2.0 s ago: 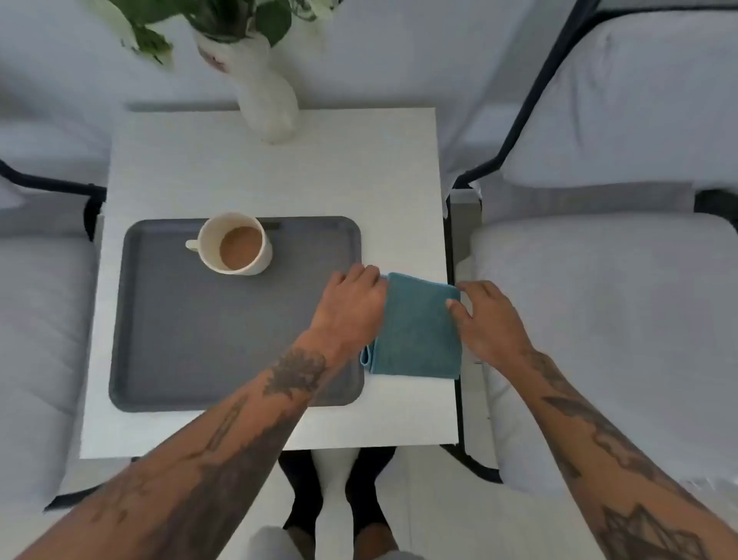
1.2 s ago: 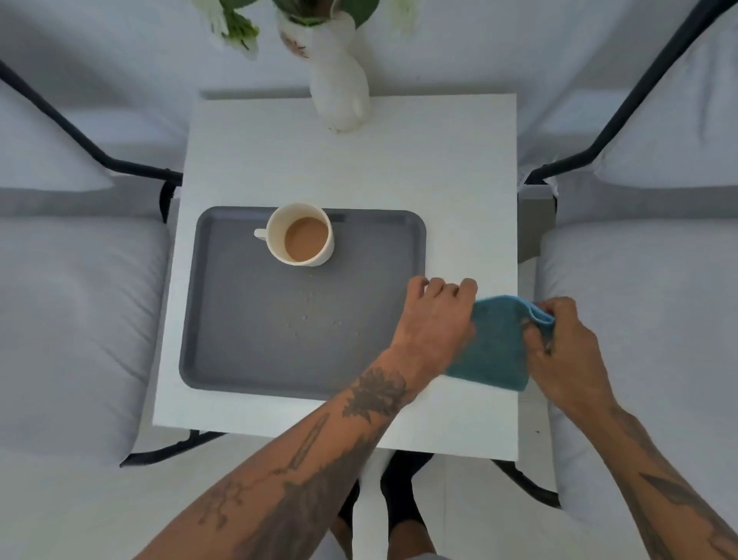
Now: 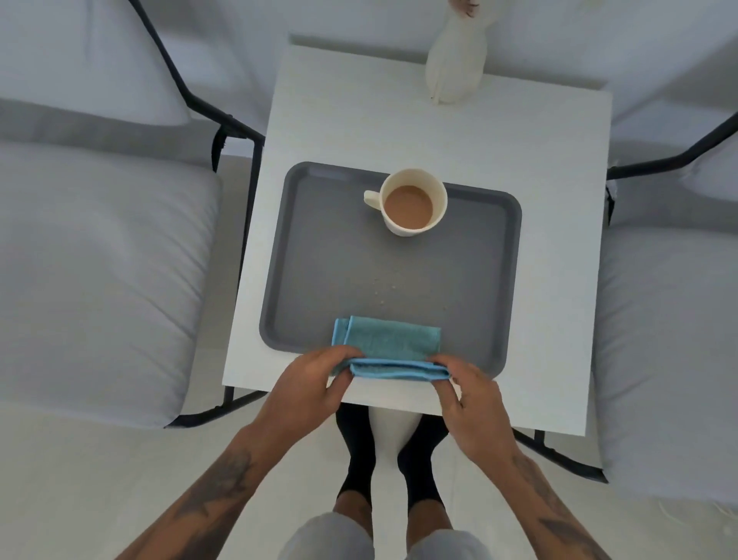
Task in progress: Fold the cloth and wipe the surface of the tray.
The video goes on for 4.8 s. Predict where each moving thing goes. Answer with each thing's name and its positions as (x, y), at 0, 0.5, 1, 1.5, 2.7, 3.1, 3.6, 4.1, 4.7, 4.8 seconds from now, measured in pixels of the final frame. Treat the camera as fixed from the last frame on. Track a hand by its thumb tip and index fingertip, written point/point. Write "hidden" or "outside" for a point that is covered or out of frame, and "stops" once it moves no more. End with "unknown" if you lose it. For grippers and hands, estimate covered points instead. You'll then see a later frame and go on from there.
teal cloth: (390, 349) (389, 337) (389, 337) (389, 337) (392, 270) (405, 225) (413, 260) (417, 333) (458, 249) (443, 235)
cream mug of coffee: (412, 202) (412, 202) (412, 201) (331, 183) (316, 188) stops
left hand: (350, 373)/(359, 357) (373, 261)/(363, 222) (400, 233)/(396, 165) (321, 217)/(309, 149) (322, 324)/(312, 284) (348, 318)/(326, 278) (339, 313)/(323, 273) stops
right hand: (437, 374)/(428, 360) (427, 274)/(457, 240) (404, 231)/(440, 175) (327, 216)/(356, 154) (390, 292)/(374, 266) (393, 256)/(393, 223) (413, 282)/(398, 255) (418, 368)/(403, 332) (447, 253)/(454, 221) (410, 258)/(429, 222)

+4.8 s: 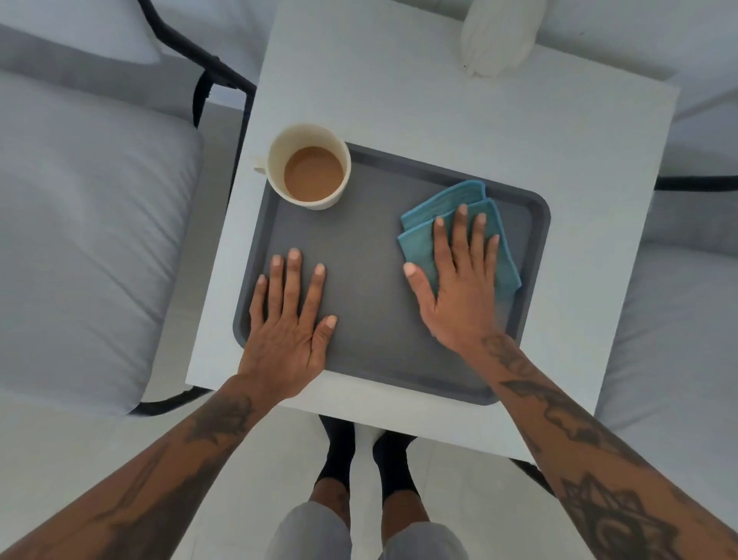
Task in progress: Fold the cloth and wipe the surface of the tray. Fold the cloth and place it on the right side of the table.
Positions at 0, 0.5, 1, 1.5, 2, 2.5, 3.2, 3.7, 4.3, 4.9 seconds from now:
teal cloth: (457, 240) (486, 235) (343, 265) (446, 302) (310, 319) (469, 365) (439, 327) (436, 337) (476, 380) (467, 376)
left hand: (329, 317)/(314, 268) (328, 316)/(313, 267) (324, 313)/(302, 257) (267, 315)/(283, 276) (267, 294)/(307, 242) (273, 325)/(304, 246) (274, 316)/(306, 244) (430, 349)/(407, 343) (445, 373)/(424, 347) (358, 343)/(344, 328)
right hand: (415, 262)/(442, 221) (470, 254)/(480, 215) (317, 307)/(308, 266) (427, 336)/(425, 291) (297, 355)/(281, 322) (456, 402)/(453, 358) (407, 356)/(419, 315) (453, 331)/(464, 311) (539, 365)/(533, 329) (568, 350)/(560, 330)

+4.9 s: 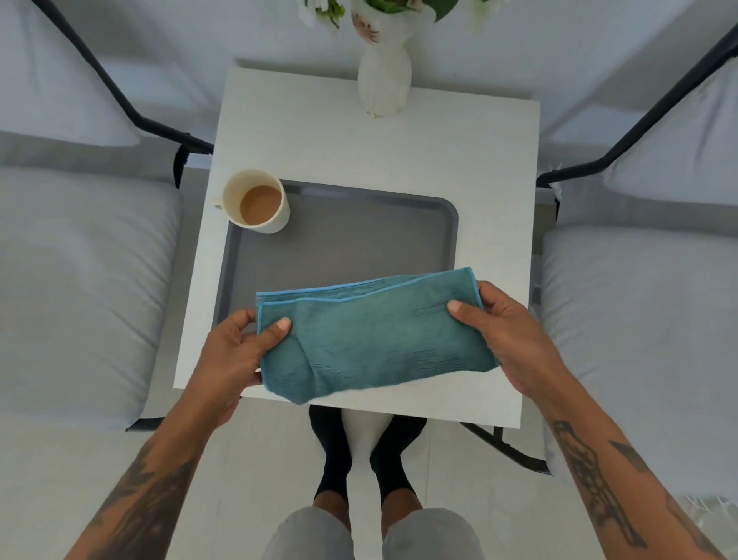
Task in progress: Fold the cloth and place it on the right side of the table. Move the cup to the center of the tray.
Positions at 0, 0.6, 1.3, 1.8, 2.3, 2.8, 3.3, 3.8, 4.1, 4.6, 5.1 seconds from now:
teal cloth: (375, 335) (319, 328) (504, 350) (494, 337) (480, 330) stops
cream mug of coffee: (256, 201) (256, 201) (256, 201) (256, 201) (256, 201) (259, 201) (323, 234) (335, 269) (335, 269) (341, 270) (341, 270)
left hand: (289, 321)/(283, 314) (313, 338)/(319, 318) (466, 357)/(465, 325) (456, 371)/(465, 340) (242, 236)/(220, 162) (256, 233)/(243, 166) (320, 275)/(311, 195) (328, 304)/(325, 232) (326, 303)/(325, 229) (248, 281)/(235, 250) (258, 290)/(242, 242)
right hand: (451, 305)/(442, 290) (340, 380)/(317, 338) (527, 355)/(531, 332) (489, 377)/(503, 348) (267, 232)/(291, 179) (259, 231)/(279, 176) (327, 266)/(349, 203) (345, 293)/(357, 243) (344, 293)/(359, 242) (421, 294)/(435, 273) (409, 301)/(426, 263)

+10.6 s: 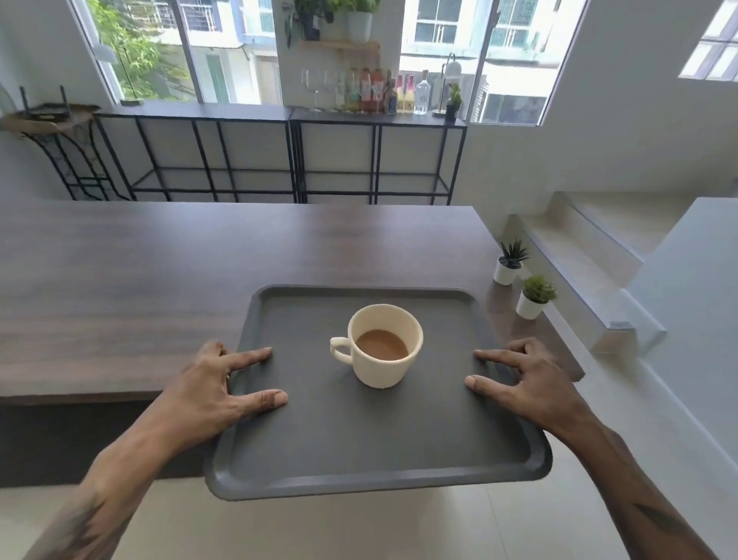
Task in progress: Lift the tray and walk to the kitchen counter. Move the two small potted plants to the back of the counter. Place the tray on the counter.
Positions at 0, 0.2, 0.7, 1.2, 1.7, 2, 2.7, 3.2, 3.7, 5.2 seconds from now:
cream mug of coffee: (384, 345) (392, 324) (397, 303) (395, 295) stops
gray plastic tray: (375, 384) (386, 358) (394, 330) stops
spiky dark succulent in white pot: (509, 263) (509, 263) (509, 263) (509, 263) (509, 263) (509, 263) (512, 259) (489, 166) (359, 156) (344, 206)
green rosette succulent in white pot: (534, 297) (534, 297) (534, 297) (534, 297) (534, 297) (534, 297) (537, 294) (536, 182) (404, 163) (375, 207)
left hand: (282, 399)/(271, 344) (313, 366)/(298, 328) (341, 331)/(320, 312) (335, 327)/(316, 313) (356, 316)/(352, 312) (350, 237)/(360, 228) (518, 278)/(504, 264) (493, 190)/(488, 179) (368, 176)/(359, 167) (292, 285)/(285, 274)
right hand: (470, 383)/(476, 353) (462, 356)/(468, 333) (456, 331)/(460, 314) (454, 329)/(461, 316) (436, 319)/(433, 309) (544, 315)/(562, 306) (516, 300)/(544, 290) (516, 194)/(541, 185) (392, 176)/(406, 165) (462, 272)/(475, 261)

